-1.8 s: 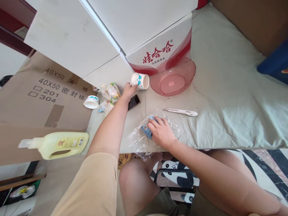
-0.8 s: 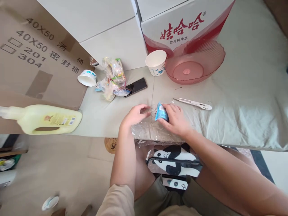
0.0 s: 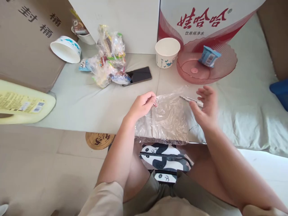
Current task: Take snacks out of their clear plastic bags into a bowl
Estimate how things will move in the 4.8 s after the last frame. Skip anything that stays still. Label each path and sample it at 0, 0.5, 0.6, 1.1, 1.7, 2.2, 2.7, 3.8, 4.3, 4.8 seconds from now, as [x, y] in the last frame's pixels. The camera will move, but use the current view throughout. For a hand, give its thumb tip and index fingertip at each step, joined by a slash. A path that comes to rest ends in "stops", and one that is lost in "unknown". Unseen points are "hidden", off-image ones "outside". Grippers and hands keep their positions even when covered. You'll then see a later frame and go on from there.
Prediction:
light blue snack packet: [209, 56] [197, 67] stops
clear plastic bag: [164, 119] [174, 117] [175, 117] [170, 110] [174, 118] [172, 134] [178, 108] [184, 111] [183, 115] [180, 110]
left hand: [156, 98]/[155, 103] [156, 108]/[152, 99] [150, 104]/[147, 99] [146, 99]/[136, 80] [143, 98]/[141, 101] [155, 98]/[153, 104] [180, 108]/[176, 108] [178, 102]/[177, 107] [180, 112]/[172, 95] [166, 98]/[161, 93]
right hand: [189, 102]/[199, 88] [192, 102]/[195, 96] [196, 102]/[199, 97] [204, 97]/[207, 92] [203, 107]/[203, 109] [203, 107]/[197, 104] [178, 107]/[181, 115] [186, 105]/[187, 113] [185, 105]/[186, 106] [186, 105]/[186, 106]

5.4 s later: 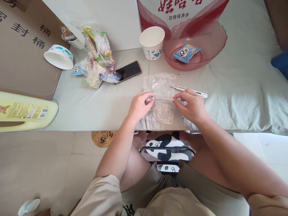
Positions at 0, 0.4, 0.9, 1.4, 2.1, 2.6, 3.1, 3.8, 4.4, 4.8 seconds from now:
clear plastic bag: [162, 99] [164, 107] [164, 97] [164, 98] [170, 97] [143, 31] hidden hidden hidden hidden
clear plastic bag: [111, 76] [111, 76] [111, 76] [111, 76] [111, 76] [111, 76] [111, 76] [144, 72] [150, 84] [156, 84]
dark blue snack packet: hidden hidden hidden hidden hidden hidden hidden [143, 72] [150, 84] [155, 83]
white utility knife: [191, 91] [191, 91] [191, 91] [191, 91] [191, 91] [191, 91] [191, 91] [186, 90] [182, 88] [183, 87]
left hand: [154, 102]/[156, 98] [154, 95]/[151, 98] [161, 98]/[157, 95] [155, 99]/[153, 96] [169, 101]/[169, 100] [151, 95]/[152, 98] [145, 96]/[148, 100] [158, 109]/[161, 110] [154, 85]/[144, 78] [162, 91]/[149, 77]
right hand: [175, 101]/[173, 99] [180, 95]/[181, 94] [172, 97]/[174, 94] [171, 99]/[176, 91] [168, 99]/[174, 92] [148, 42]/[149, 39] unknown

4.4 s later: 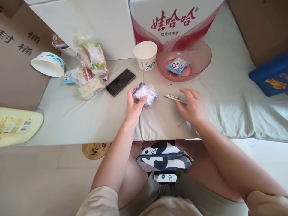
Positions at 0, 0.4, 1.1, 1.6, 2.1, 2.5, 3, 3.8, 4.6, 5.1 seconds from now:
clear plastic bag: [145, 94] [151, 94] [150, 101] [147, 107] [158, 101] [154, 104] [149, 118] [150, 114] [146, 117] [142, 120]
dark blue snack packet: [145, 94] [150, 93] [149, 101] [153, 109] [153, 101] [152, 102] [154, 104] hidden [191, 64] [191, 64]
brown cartoon snack packet: hidden hidden hidden hidden [142, 103] [143, 100] [143, 107] [175, 90] [177, 70] [177, 70]
white utility knife: [176, 99] [176, 98] [171, 92] [173, 100] stops
left hand: [149, 96]/[140, 88] [158, 102]/[144, 88] [149, 101]/[141, 94] [139, 96]/[139, 98] [136, 103]/[135, 96] [140, 112]/[140, 113] [142, 112]/[141, 107] [127, 100]/[126, 102] [135, 112]/[132, 100] [110, 98]/[105, 95]
right hand: [177, 102]/[177, 95] [179, 103]/[178, 100] [177, 101]/[171, 91] [163, 113]/[160, 104] [182, 101]/[177, 94] [174, 107]/[167, 100] [163, 115]/[161, 111] [174, 92]/[175, 86] [162, 119]/[155, 111] [169, 127]/[165, 117]

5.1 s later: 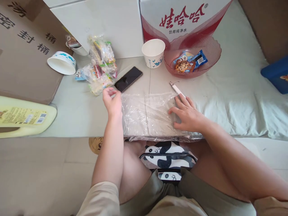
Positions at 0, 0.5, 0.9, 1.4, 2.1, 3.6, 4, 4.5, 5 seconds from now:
clear plastic bag: [148, 115] [158, 118] [160, 118] [159, 119] [160, 117] [162, 107] [166, 115] [165, 106] [164, 107]
left hand: [118, 93]/[114, 90] [149, 110]/[152, 103] [147, 111]/[148, 99] [145, 117]/[149, 104] [140, 104]/[140, 106] [156, 102]/[154, 98] [160, 104]/[155, 108] [159, 102]/[157, 100] [158, 106]/[152, 102]
right hand: [175, 123]/[171, 114] [175, 121]/[164, 110] [176, 107]/[178, 103] [169, 116]/[167, 108] [178, 106]/[176, 108] [174, 102]/[170, 96] [179, 99]/[176, 96] [168, 107]/[166, 108] [173, 104]/[175, 103]

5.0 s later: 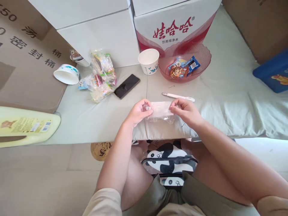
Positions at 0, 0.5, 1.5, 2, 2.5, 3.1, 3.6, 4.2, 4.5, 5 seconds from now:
clear plastic bag: [161, 110] [172, 98] hidden hidden hidden hidden hidden hidden hidden hidden
clear plastic bag: [102, 92] [102, 92] [102, 92] [102, 92] [107, 96] [153, 104] [162, 104] [161, 112] [157, 104] [143, 97]
yellow-green snack packet: [102, 93] [102, 93] [102, 93] [102, 93] [107, 96] [153, 104] [161, 105] [161, 113] [157, 104] [143, 97]
left hand: [155, 111]/[149, 107] [177, 108]/[171, 97] unknown
right hand: [169, 107]/[171, 106] [175, 105]/[177, 107] [164, 107]/[164, 110] [160, 112]/[159, 115] [148, 121]/[147, 124] [156, 111]/[154, 97] [168, 99]/[164, 94] [163, 105]/[156, 104] [163, 106]/[156, 100] [181, 100]/[180, 98]

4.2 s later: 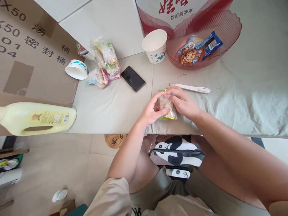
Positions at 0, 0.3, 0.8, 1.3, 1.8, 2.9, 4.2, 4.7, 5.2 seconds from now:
clear plastic bag: [167, 106] [163, 96] [146, 89] [136, 87] [167, 92] [161, 103] [159, 104] [161, 103] [166, 102]
yellow-green snack packet: [167, 106] [163, 97] [146, 89] [136, 87] [166, 93] [166, 103] [203, 71] [189, 30] [184, 41]
white utility knife: [191, 88] [191, 88] [186, 87] [164, 95] [182, 92] [178, 92] stops
left hand: [170, 110]/[166, 93] [166, 99]/[163, 94] [151, 94]/[148, 89] [140, 91]/[137, 85] [173, 103]/[161, 88] [146, 97]/[145, 98] [135, 93]/[131, 101] [136, 90]/[132, 98] [143, 93]/[140, 95]
right hand: [169, 98]/[162, 97] [169, 99]/[161, 92] [191, 91]/[190, 88] [173, 99]/[171, 104] [187, 90]/[183, 85] [179, 102]/[176, 102] [194, 86]/[191, 80] [197, 3]/[201, 20] [169, 113]/[164, 106]

